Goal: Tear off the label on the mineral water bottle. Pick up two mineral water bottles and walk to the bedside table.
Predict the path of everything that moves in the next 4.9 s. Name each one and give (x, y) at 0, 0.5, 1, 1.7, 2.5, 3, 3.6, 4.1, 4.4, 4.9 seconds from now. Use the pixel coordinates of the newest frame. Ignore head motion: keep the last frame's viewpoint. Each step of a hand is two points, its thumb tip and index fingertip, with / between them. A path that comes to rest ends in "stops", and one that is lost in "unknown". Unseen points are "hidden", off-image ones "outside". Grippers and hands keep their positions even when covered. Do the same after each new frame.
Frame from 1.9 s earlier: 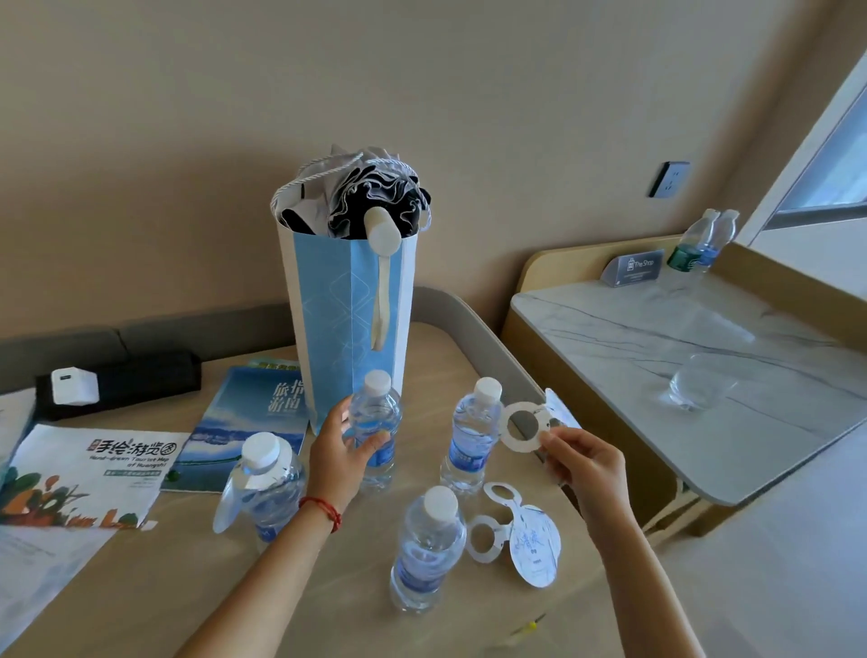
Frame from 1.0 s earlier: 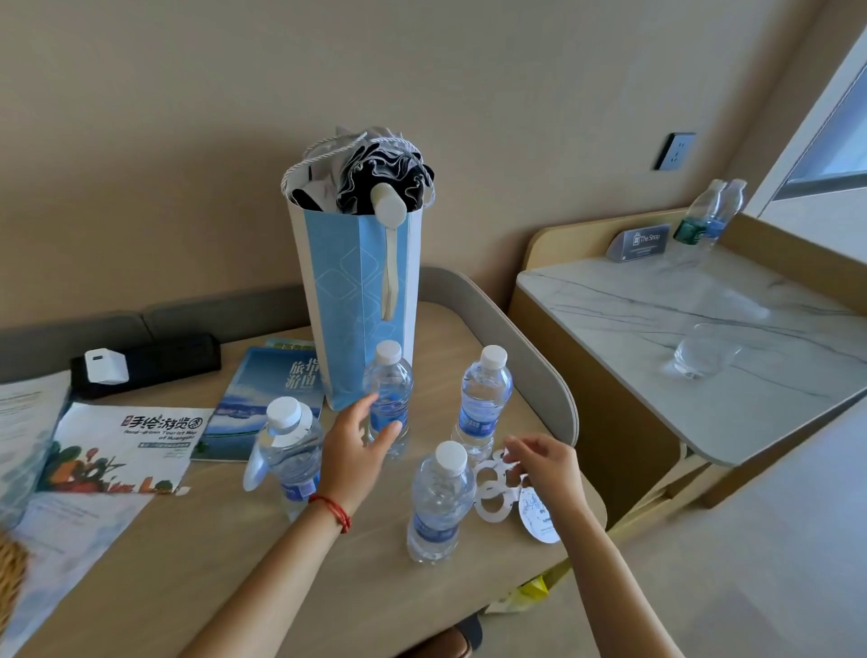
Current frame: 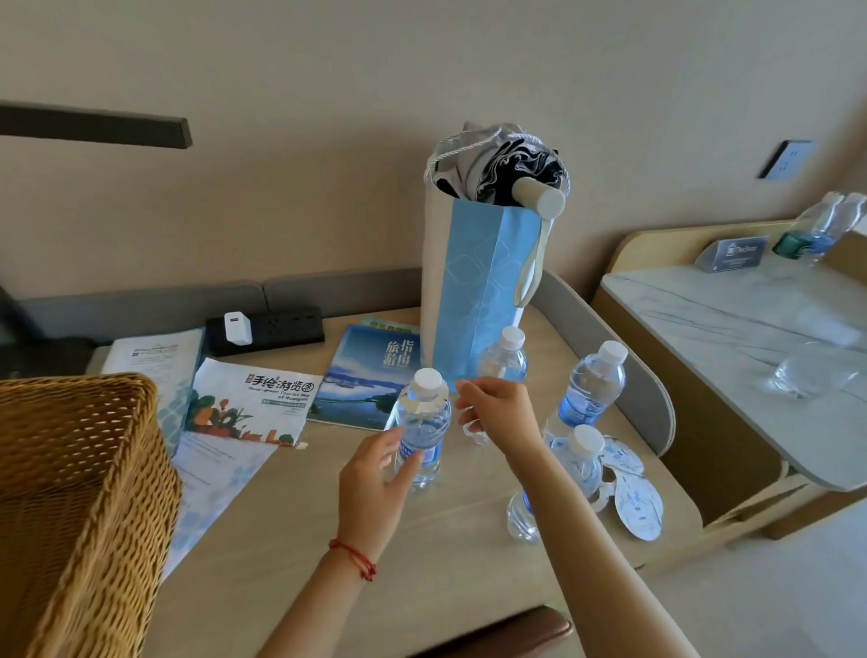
clear water bottle with blue label: (421, 430) (422, 429) (423, 428) (421, 429) (422, 430) (422, 430) (423, 431) (425, 430) (424, 428) (428, 447)
clear water bottle with blue label: (564, 482) (564, 482) (564, 482) (564, 482) (564, 482) (564, 482) (564, 482) (557, 483) (551, 488) (546, 514)
white paper bottle neck tag: (404, 404) (419, 401) (425, 378) (475, 337) (607, 397) (604, 493) (564, 480) stops
left hand: (419, 455)/(406, 429) (442, 434)/(400, 392) (440, 433)/(406, 394) (437, 434)/(406, 393) (438, 433)/(405, 397) (436, 433)/(407, 396) (439, 433)/(411, 396) (445, 431)/(416, 396) (449, 425)/(416, 384) (451, 423)/(440, 404)
right hand: (461, 381)/(454, 394) (446, 379)/(440, 387) (447, 367)/(441, 374) (508, 324)/(498, 329) (648, 442)/(641, 442) (615, 486)/(612, 491) (614, 458)/(597, 454) (531, 484)/(574, 434) (525, 483)/(567, 438) (539, 486)/(564, 456)

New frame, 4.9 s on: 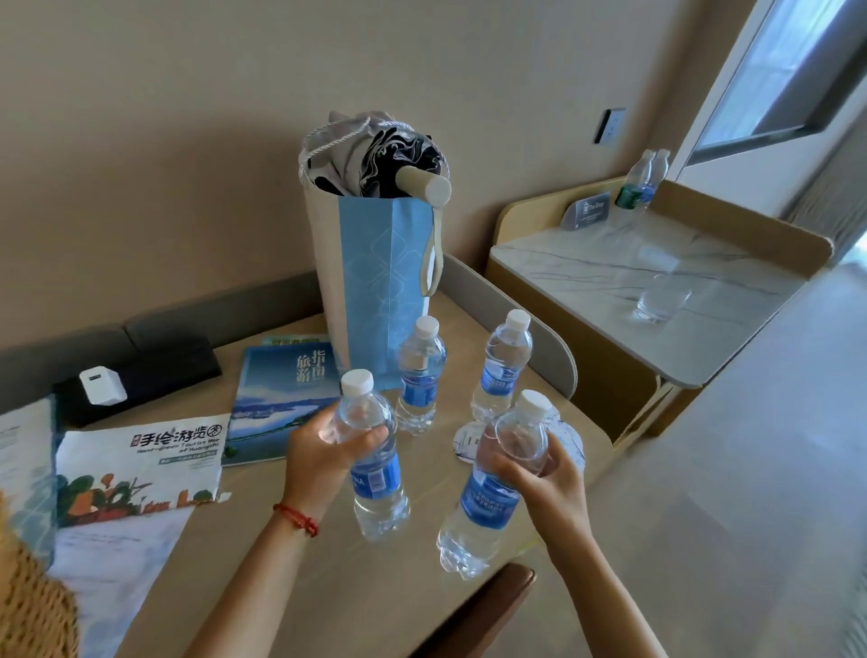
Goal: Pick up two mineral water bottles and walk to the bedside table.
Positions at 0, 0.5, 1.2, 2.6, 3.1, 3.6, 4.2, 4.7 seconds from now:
clear water bottle with blue label: (371, 457) (458, 486) outside outside outside outside outside outside
clear water bottle with blue label: (497, 486) (612, 543) outside outside outside outside outside outside
left hand: (389, 428)/(373, 411) (470, 435)/(466, 408) outside outside outside outside outside outside
right hand: (487, 463)/(501, 427) (642, 505)/(628, 459) outside outside outside outside outside outside

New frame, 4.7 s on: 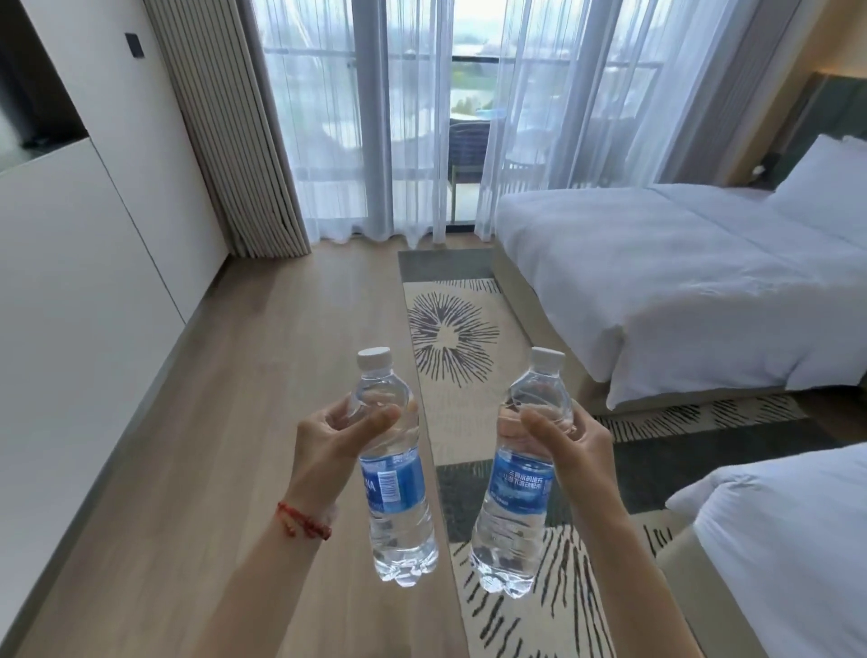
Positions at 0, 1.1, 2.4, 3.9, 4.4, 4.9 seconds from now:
clear water bottle with blue label: (392, 469) (508, 233) (723, 214) outside outside outside
clear water bottle with blue label: (523, 473) (568, 267) (767, 240) outside outside outside
left hand: (399, 416)/(392, 399) (519, 218)/(519, 220) (748, 203)/(748, 204) outside outside outside
right hand: (516, 431)/(523, 397) (576, 241)/(582, 242) (799, 219)/(804, 225) outside outside outside

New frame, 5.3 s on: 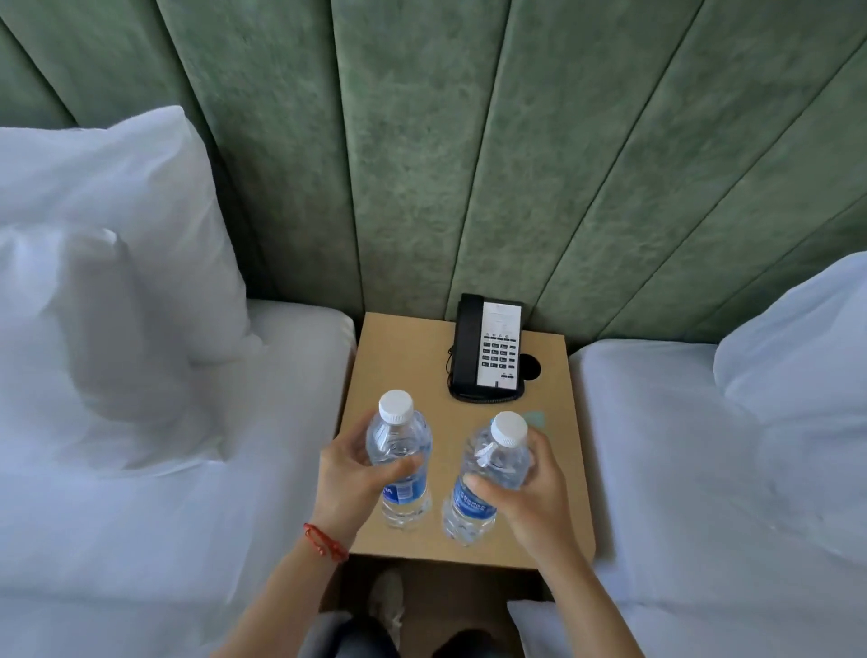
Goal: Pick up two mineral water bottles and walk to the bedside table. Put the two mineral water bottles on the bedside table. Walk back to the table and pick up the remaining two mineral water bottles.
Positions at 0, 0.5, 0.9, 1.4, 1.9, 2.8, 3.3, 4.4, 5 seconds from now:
clear water bottle with blue label: (401, 460) (392, 383) (398, 377) (400, 382) (390, 394) (397, 402) (397, 402) hidden hidden
clear water bottle with blue label: (486, 479) (463, 401) (463, 391) (460, 394) (463, 399) (466, 404) (466, 404) hidden hidden
left hand: (423, 461)/(404, 412) (409, 394)/(391, 359) (412, 392)/(394, 359) (417, 404)/(398, 367) (403, 410)/(383, 376) (348, 455)/(319, 431) outside unknown
right hand: (464, 483)/(498, 427) (442, 406)/(470, 375) (442, 401)/(470, 370) (438, 406)/(468, 378) (443, 408)/(473, 385) (425, 425)/(422, 403) (295, 598)/(263, 544) unknown

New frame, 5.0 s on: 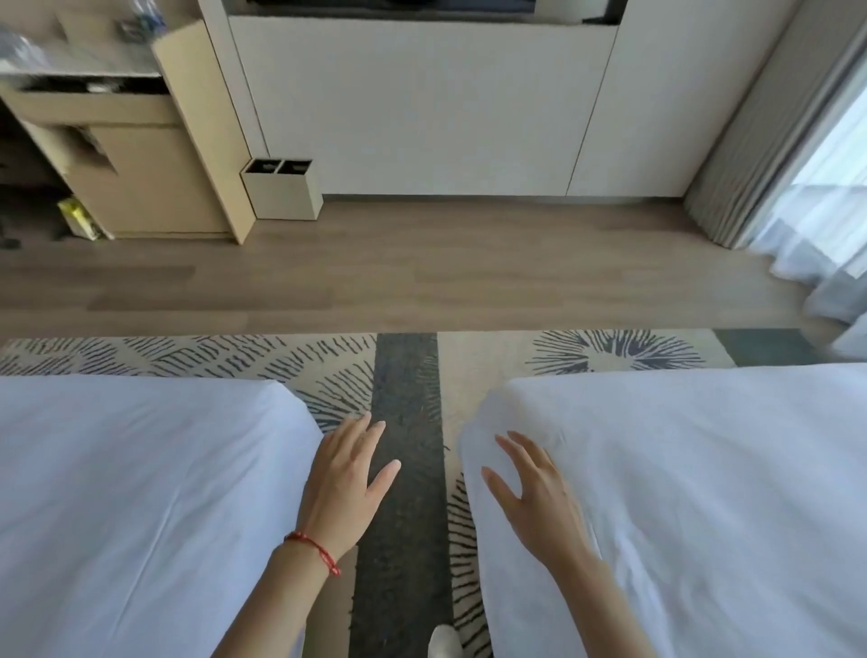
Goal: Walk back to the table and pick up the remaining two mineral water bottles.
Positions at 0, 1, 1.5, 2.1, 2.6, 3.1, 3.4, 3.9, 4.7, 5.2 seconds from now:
left hand: (397, 457)/(382, 415) (357, 186)/(346, 192) (351, 146)/(339, 140) (287, 101)/(274, 111) (212, 94)/(200, 114) (153, 82)/(141, 111) (118, 103)/(102, 121) (4, 113)/outside outside outside
right hand: (482, 466)/(491, 430) (411, 203)/(419, 197) (391, 143)/(394, 140) (319, 108)/(320, 107) (249, 103)/(245, 102) (185, 100)/(177, 100) (145, 107)/(135, 108) (36, 104)/(29, 106) outside outside

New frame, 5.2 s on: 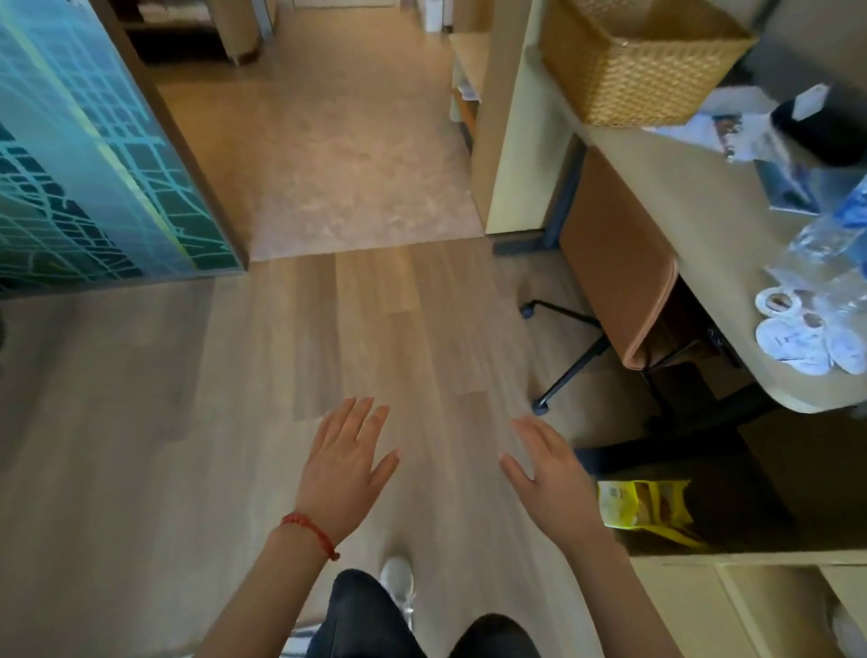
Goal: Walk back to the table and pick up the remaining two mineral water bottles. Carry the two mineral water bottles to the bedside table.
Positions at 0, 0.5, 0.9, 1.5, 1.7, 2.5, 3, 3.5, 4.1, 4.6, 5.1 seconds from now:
clear water bottle with blue label: (833, 228) (833, 228) (833, 228) (833, 228) (833, 228) (833, 228) (851, 219) (848, 199) (819, 191) (799, 250) (721, 368)
clear water bottle with blue label: (844, 292) (844, 292) (844, 292) (844, 292) (844, 292) (844, 292) outside outside (829, 259) (755, 322) (617, 444)
left hand: (402, 444)/(381, 411) (486, 273)/(470, 263) (571, 187)/(555, 185) (675, 147)/(660, 166) (719, 151)/(705, 173) outside outside outside outside (862, 180)/outside (779, 307)/(813, 340)
right hand: (502, 451)/(512, 413) (549, 304)/(562, 289) (614, 237)/(629, 226) (704, 207)/(732, 211) (745, 219)/(775, 228) outside outside outside outside (826, 230)/(866, 259) (680, 372)/(713, 390)

